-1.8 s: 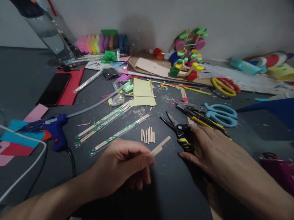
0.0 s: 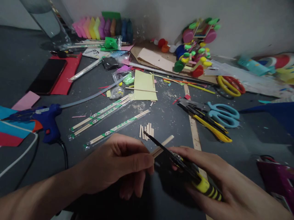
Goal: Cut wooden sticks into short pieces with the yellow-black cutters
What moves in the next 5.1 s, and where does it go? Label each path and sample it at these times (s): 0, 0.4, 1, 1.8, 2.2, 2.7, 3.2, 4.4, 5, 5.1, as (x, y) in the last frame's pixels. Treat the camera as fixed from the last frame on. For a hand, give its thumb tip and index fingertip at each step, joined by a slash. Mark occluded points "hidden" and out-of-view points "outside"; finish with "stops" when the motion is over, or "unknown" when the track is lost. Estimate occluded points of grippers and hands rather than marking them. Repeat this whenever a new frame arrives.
yellow-black cutters: (191, 172) (189, 173) (195, 167) (183, 172) (181, 172) (179, 169) (181, 167) (179, 165) stops
thin wooden stick pieces: (161, 147) (162, 147) (165, 142) (159, 144) (160, 146) (161, 148) (164, 147) (160, 146) stops
left hand: (157, 156)/(149, 175) (158, 157)/(150, 176) (152, 154)/(145, 167) (149, 152)/(142, 173) (152, 158)/(146, 174) (150, 153)/(146, 172) (154, 154)/(152, 167) (149, 150)/(150, 166) (153, 154)/(154, 164) (152, 153)/(152, 159)
right hand: (185, 183)/(170, 150) (183, 182)/(168, 153) (188, 171)/(178, 146) (177, 175)/(164, 151) (178, 177)/(168, 156) (177, 175)/(167, 149) (178, 172)/(168, 150) (177, 170)/(167, 148) (181, 170)/(170, 151) (179, 169)/(169, 150)

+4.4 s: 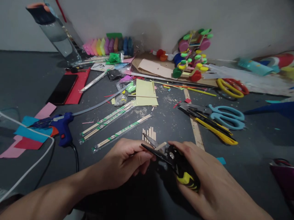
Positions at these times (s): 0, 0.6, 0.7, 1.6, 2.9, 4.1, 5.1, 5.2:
yellow-black cutters: (177, 164) (179, 165) (179, 163) (179, 165) (186, 164) (183, 172) (189, 165) (184, 168)
thin wooden stick pieces: (160, 147) (160, 147) (161, 146) (161, 147) (153, 147) (155, 157) (154, 152) (153, 151)
left hand: (150, 151)/(152, 166) (154, 156)/(155, 165) (153, 154)/(154, 161) (155, 154)/(155, 163) (157, 150)/(154, 161) (151, 154)/(159, 162) (155, 153)/(162, 157) (154, 154)/(161, 160)
right hand: (177, 171)/(168, 149) (182, 172)/(170, 152) (180, 171)/(169, 152) (182, 173)/(171, 155) (188, 168)/(176, 159) (176, 179)/(169, 152) (180, 167)/(175, 152) (179, 171)/(173, 157)

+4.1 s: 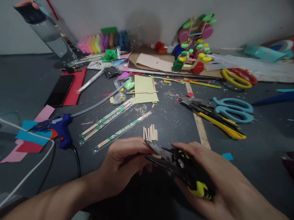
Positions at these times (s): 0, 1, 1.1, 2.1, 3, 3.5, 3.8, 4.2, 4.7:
yellow-black cutters: (187, 172) (194, 164) (189, 167) (189, 170) (201, 131) stops
thin wooden stick pieces: (156, 156) (155, 152) (153, 151) (155, 153) (151, 147) (157, 159) (161, 166) (154, 148) (155, 150)
left hand: (152, 154)/(161, 162) (156, 153)/(163, 157) (155, 154)/(163, 160) (155, 152)/(161, 167) (152, 148)/(157, 150) (169, 166)/(164, 171) (163, 160)/(160, 167) (150, 159)/(149, 152) (153, 155)/(152, 156)
right hand: (180, 178)/(172, 151) (184, 166)/(178, 150) (183, 170)/(176, 155) (183, 173)/(180, 166) (190, 136)/(202, 129) (166, 180)/(159, 160) (163, 167)/(158, 156) (160, 154)/(156, 142) (156, 154)/(158, 146)

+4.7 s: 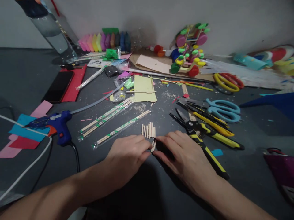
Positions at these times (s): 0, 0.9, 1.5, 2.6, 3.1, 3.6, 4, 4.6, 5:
thin wooden stick pieces: (153, 146) (156, 148) (157, 145) (156, 142) (156, 143) (155, 148) (156, 153) (158, 161) (157, 157)
left hand: (152, 151)/(150, 152) (154, 153)/(152, 155) (154, 154)/(152, 157) (153, 154)/(152, 157) (153, 153)/(153, 154) (164, 153)/(153, 166) (163, 153)/(153, 169) (165, 157)/(158, 168) (162, 159)/(153, 174)
right hand: (155, 149)/(156, 142) (155, 150)/(157, 145) (156, 147)/(157, 142) (156, 146)/(157, 142) (156, 146)/(156, 141) (158, 161)/(153, 147) (157, 164)/(150, 149) (158, 168)/(152, 151) (158, 167)/(152, 150)

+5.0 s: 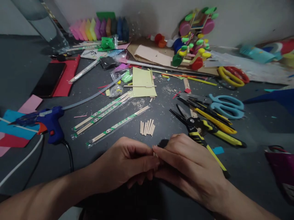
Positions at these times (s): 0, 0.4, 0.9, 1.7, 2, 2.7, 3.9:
thin wooden stick pieces: (156, 157) (155, 157) (159, 138) (160, 131) (157, 134) (154, 134) (160, 135)
left hand: (161, 159)/(151, 176) (160, 160)/(153, 176) (153, 144)/(152, 149) (146, 134)/(146, 136) (145, 132)/(146, 134) (143, 134)/(144, 130) (143, 134)/(141, 127)
right hand: (157, 168)/(151, 151) (157, 169)/(150, 151) (158, 141)/(159, 133) (162, 135)/(162, 131) (157, 136)/(157, 131) (155, 138)/(157, 135) (162, 138)/(160, 133)

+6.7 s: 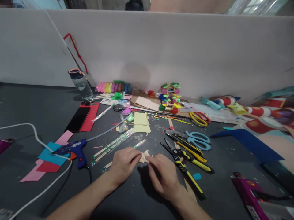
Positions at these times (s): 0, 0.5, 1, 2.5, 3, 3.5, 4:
thin wooden stick: (140, 125) (140, 125) hidden hidden hidden (146, 122) (159, 151)
left hand: (140, 154)/(142, 157) (139, 151)/(141, 150) (148, 129)/(146, 125) (150, 133)/(149, 132) unknown
right hand: (152, 164)/(146, 158) (150, 162)/(146, 162) (152, 166)/(147, 167) (157, 155)/(154, 161) (156, 158)/(154, 163) (157, 158)/(155, 163) (166, 152)/(162, 154)

